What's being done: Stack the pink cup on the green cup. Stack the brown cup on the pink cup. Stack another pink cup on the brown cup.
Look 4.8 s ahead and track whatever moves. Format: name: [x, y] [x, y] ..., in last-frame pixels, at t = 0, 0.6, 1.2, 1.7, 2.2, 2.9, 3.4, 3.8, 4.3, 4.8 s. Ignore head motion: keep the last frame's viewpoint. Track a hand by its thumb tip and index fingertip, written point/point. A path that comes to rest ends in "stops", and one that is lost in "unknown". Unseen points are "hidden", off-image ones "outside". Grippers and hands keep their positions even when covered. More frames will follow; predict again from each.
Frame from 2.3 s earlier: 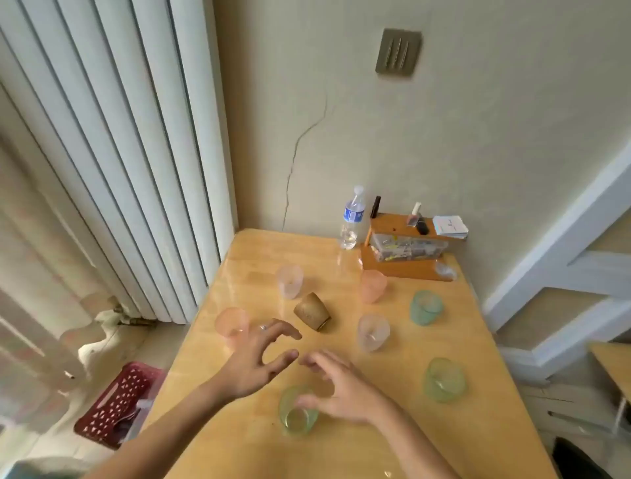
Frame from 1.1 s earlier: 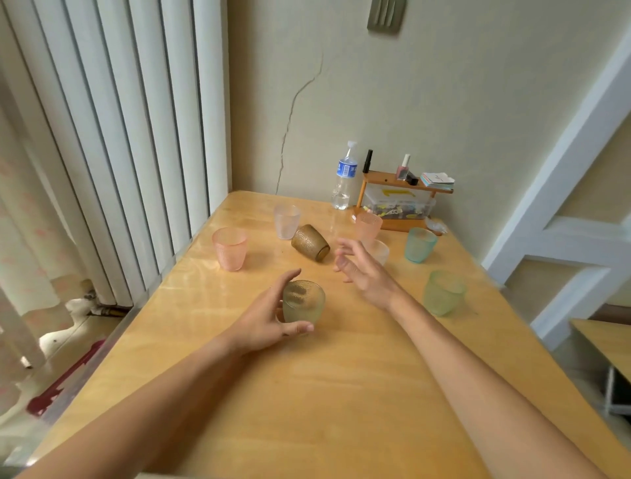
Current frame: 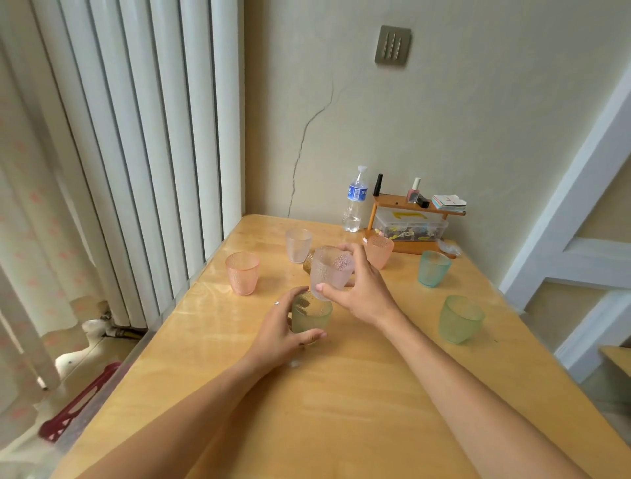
green plastic cup: [311, 318] [307, 320] [312, 301] [311, 302] [311, 304] [307, 314] [305, 312] [306, 314] stops
pale pink translucent cup: [330, 272] [311, 292] [314, 280] [314, 280] [310, 287] [310, 289] [310, 290] [311, 291] [318, 289] [316, 297]
brown plastic cup: [309, 263] [309, 263] [309, 263] [331, 263] [315, 254] [315, 266] [314, 266] [314, 266] [320, 271] [317, 279]
pink plastic cup: [243, 273] [243, 273] [243, 273] [243, 273] [243, 273] [243, 273] [248, 268] [270, 242] [315, 233] [314, 248]
left hand: [328, 331]/[307, 286] [315, 324]/[305, 278] [325, 303]/[310, 271] [326, 303]/[308, 277] [326, 307]/[309, 275] [290, 316]/[295, 272] [262, 273]/[231, 242] [286, 246]/[257, 224] [330, 241]/[307, 210] [336, 266]/[301, 224]
right hand: [317, 287]/[338, 250] [299, 304]/[317, 270] [327, 251]/[332, 254] [324, 277]/[340, 262] [305, 273]/[322, 231] [297, 290]/[323, 250] [295, 289]/[324, 250] [295, 291]/[326, 250] [296, 288]/[324, 251] [293, 301]/[319, 273]

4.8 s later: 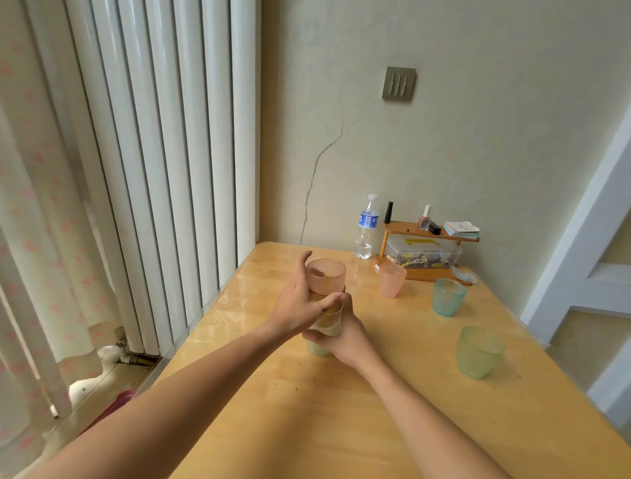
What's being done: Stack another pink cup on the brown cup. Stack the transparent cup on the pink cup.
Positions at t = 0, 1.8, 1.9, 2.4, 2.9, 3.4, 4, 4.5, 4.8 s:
green plastic cup: [317, 349] [319, 332] stops
brown plastic cup: [328, 308] [311, 291] [314, 291] [319, 295] [316, 297] [317, 300] [322, 293] [327, 287] [334, 280]
pink plastic cup: [325, 278] [311, 268] [314, 268] [320, 273] [317, 277] [317, 287] [323, 279] [330, 271] [337, 264]
transparent plastic cup: hidden hidden hidden [359, 245] [330, 243] [321, 262] [329, 256] [338, 249] [345, 242]
left hand: [347, 296]/[313, 253] [325, 294]/[306, 273] [327, 297]/[308, 275] [333, 301]/[316, 278] [333, 305]/[312, 278] [338, 299]/[310, 257] [337, 294]/[317, 257] [345, 286]/[322, 249] [351, 278]/[329, 243]

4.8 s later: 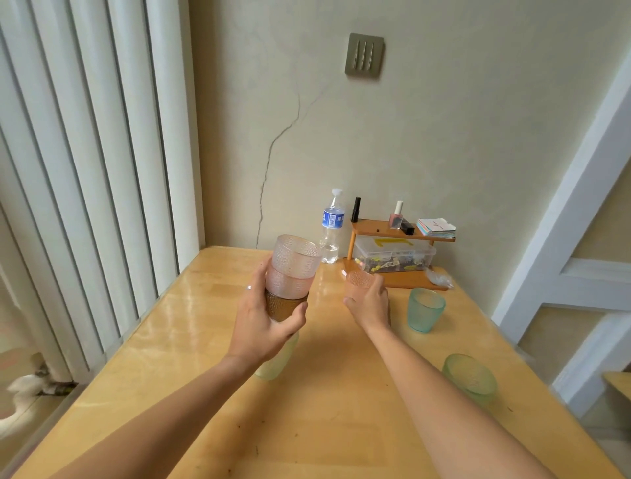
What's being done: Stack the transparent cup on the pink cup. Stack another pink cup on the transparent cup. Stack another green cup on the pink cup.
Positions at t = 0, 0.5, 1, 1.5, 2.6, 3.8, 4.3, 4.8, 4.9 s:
brown plastic cup: [284, 307] [290, 306] [297, 311] [288, 312] [283, 314] hidden hidden [281, 311] [281, 311]
pink plastic cup: [288, 284] [294, 285] [301, 296] [285, 300] [276, 303] [277, 312] [274, 306] [281, 297] [282, 295]
transparent plastic cup: [296, 258] [304, 260] [309, 268] [288, 280] [280, 280] [281, 291] [276, 287] hidden hidden
pink plastic cup: [358, 285] [349, 269] [338, 215] [297, 250] [285, 249] [289, 257] [278, 263] stops
green plastic cup: [469, 377] [469, 377] [469, 377] [469, 377] [469, 377] [334, 205] [272, 228] stops
left hand: [306, 304]/[278, 256] [312, 306]/[284, 257] [316, 316]/[287, 262] [307, 318]/[272, 269] [303, 300]/[271, 258] [304, 314]/[265, 266] [304, 308]/[265, 263] [302, 259]/[275, 218] [302, 258]/[274, 222]
right hand: [346, 300]/[370, 283] [337, 280]/[363, 260] [324, 229]/[358, 196] [284, 270]/[312, 230] [335, 302]/[360, 266] [309, 220]/[342, 178] [259, 240]/[279, 201] stops

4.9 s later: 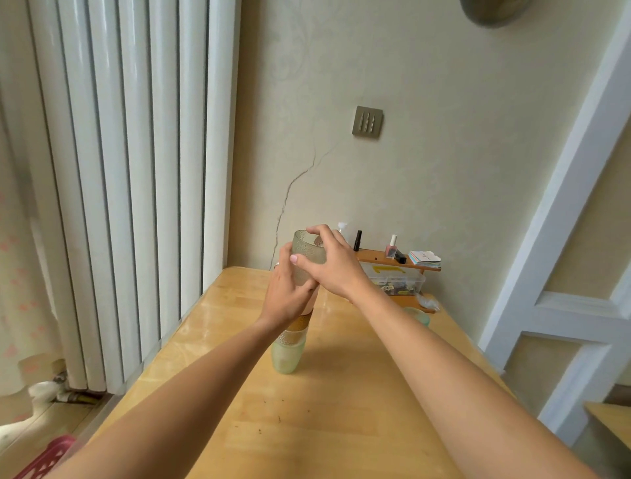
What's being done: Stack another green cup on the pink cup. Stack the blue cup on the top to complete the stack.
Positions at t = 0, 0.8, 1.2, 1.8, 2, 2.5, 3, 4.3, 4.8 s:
green plastic cup: [287, 359] [287, 359] [287, 359] [287, 359] [287, 359] [287, 359] [287, 359] [284, 363] [306, 344]
pale pink translucent cup: [290, 338] [290, 338] [290, 338] [290, 338] [290, 338] [290, 338] [290, 338] [289, 338] [309, 322]
brown plastic cup: [298, 322] [298, 322] [298, 322] [298, 322] [298, 322] [298, 322] [298, 322] [291, 320] [311, 305]
pink plastic cup: [304, 300] [310, 291] [317, 294] [306, 307] [303, 308] [302, 309] [300, 308] [293, 305] [314, 289]
transparent plastic cup: hidden hidden hidden hidden hidden hidden hidden [296, 290] [315, 276]
pink plastic cup: [303, 275] [308, 256] [319, 260] [304, 274] [303, 274] [303, 272] [299, 272] [299, 273] [318, 260]
green plastic cup: [308, 247] [330, 236] [342, 239] [318, 246] [312, 246] [303, 249] [297, 252] [304, 253] [326, 239]
blue plastic cup: [420, 317] [411, 314] [407, 316] [361, 233] [347, 216] [311, 222] [302, 229] [312, 228] [331, 220]
left hand: [322, 272]/[301, 246] [324, 253]/[308, 241] [335, 258]/[320, 243] [319, 273]/[299, 246] [320, 275]/[297, 249] [321, 279]/[296, 248] [320, 278]/[296, 246] [298, 359]/[283, 309] [317, 336]/[304, 298]
right hand: [294, 255]/[306, 232] [398, 319]/[416, 308] [397, 323]/[417, 308] [350, 232]/[366, 215] [335, 216]/[350, 196] [300, 227]/[312, 204] [291, 240]/[308, 215] [283, 270]/[328, 225] [308, 257]/[338, 233]

